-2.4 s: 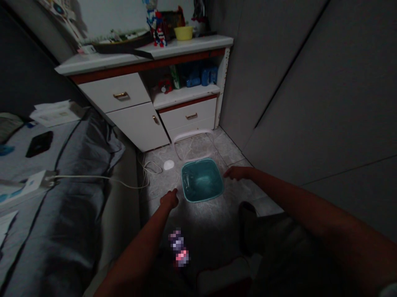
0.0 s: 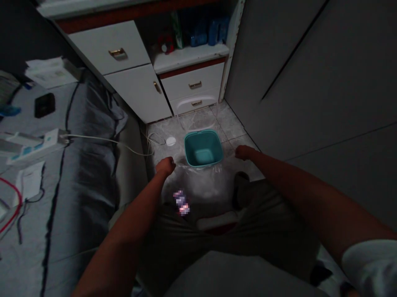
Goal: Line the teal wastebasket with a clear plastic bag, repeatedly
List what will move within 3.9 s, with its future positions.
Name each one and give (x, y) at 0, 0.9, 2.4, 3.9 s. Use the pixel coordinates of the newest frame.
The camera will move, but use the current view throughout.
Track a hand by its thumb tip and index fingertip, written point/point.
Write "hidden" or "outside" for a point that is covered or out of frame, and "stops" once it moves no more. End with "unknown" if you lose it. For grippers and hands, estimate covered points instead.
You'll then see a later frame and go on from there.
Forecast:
white wastebasket rim ring: (197, 114) hidden (201, 141) (201, 143)
left hand: (174, 164)/(173, 164) (176, 154)/(176, 152) (147, 99)/(162, 123) (177, 163)/(180, 159)

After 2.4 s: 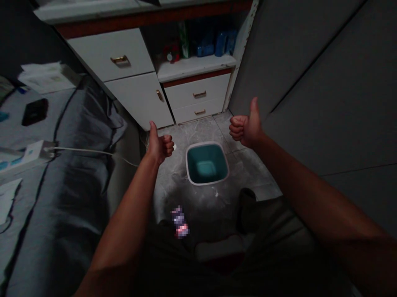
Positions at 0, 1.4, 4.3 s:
clear plastic bag: (210, 202) (207, 199) (205, 183)
left hand: (146, 113)/(163, 138) (177, 178)/(180, 173) (148, 190)/(149, 180)
right hand: (259, 87)/(243, 123) (214, 178)/(214, 182) (282, 234)/(289, 234)

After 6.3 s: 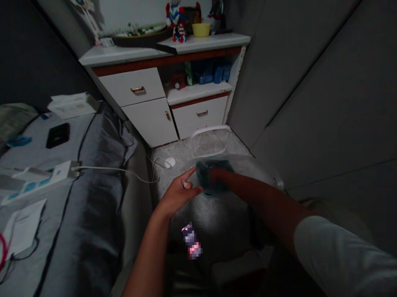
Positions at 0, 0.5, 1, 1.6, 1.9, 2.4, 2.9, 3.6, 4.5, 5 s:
clear plastic bag: (226, 173) (213, 176) (214, 179) (217, 178) (216, 179) (216, 179) (215, 176) (213, 177) (213, 180) (217, 175)
white wastebasket rim ring: (210, 141) (210, 141) (210, 141) (210, 141) (210, 141) (210, 141) (210, 141) (210, 141) (210, 141) (215, 156)
left hand: (204, 189)/(196, 167) (194, 177)/(199, 177) (185, 177)/(182, 173) (201, 189)/(201, 189) (198, 196)/(199, 199) (196, 196)/(197, 198) (194, 179)/(192, 177) (190, 163)/(192, 166) (194, 159)/(193, 161) (192, 156)/(192, 159)

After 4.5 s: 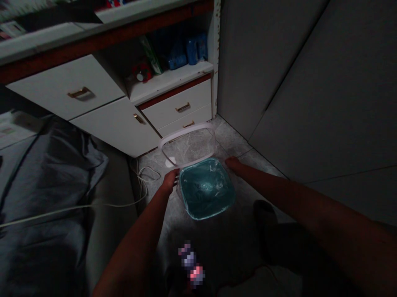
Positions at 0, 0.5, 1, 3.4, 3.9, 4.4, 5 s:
white wastebasket rim ring: (189, 145) (198, 167) (206, 189) stops
left hand: (179, 169)/(179, 171) (168, 172)/(173, 172) (187, 206)/(182, 187) (189, 212)/(181, 185) (191, 210)/(183, 184) (191, 211)/(183, 184) (185, 230)/(177, 239)

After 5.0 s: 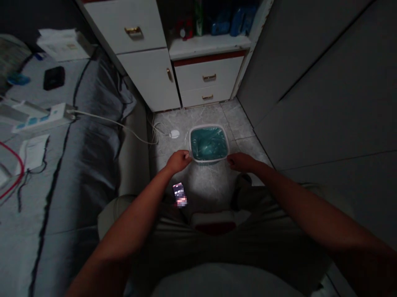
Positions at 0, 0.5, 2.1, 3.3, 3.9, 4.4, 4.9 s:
white wastebasket rim ring: (208, 144) (208, 144) (208, 144) (205, 107) stops
left hand: (190, 159)/(185, 160) (193, 145)/(193, 142) (186, 158)/(186, 158) (187, 159)/(192, 152) (182, 155)/(185, 149) (176, 151)/(175, 152) (176, 150)/(174, 151)
right hand: (233, 166)/(232, 166) (224, 153)/(221, 148) (221, 165)/(217, 168) (226, 113)/(225, 92) (233, 147)/(227, 146) (242, 148)/(239, 146) (250, 144)/(243, 144)

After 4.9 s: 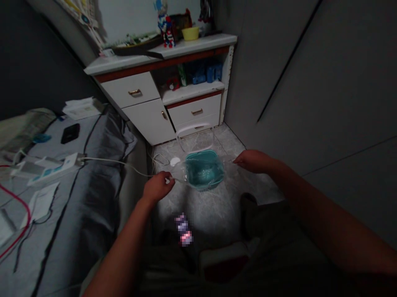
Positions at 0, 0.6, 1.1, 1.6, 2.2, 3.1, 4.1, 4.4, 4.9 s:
clear plastic bag: (203, 172) (217, 166) (234, 232) (220, 227) (211, 215) (210, 208) stops
left hand: (173, 179)/(171, 181) (128, 176)/(118, 188) (167, 181)/(159, 185) (174, 189)/(176, 190) (171, 182)/(174, 183) (173, 183)/(177, 184) (186, 176)/(183, 180) (191, 183)/(185, 190) (194, 170)/(185, 177)
right hand: (239, 165)/(234, 165) (292, 139)/(280, 142) (249, 176)/(246, 174) unknown

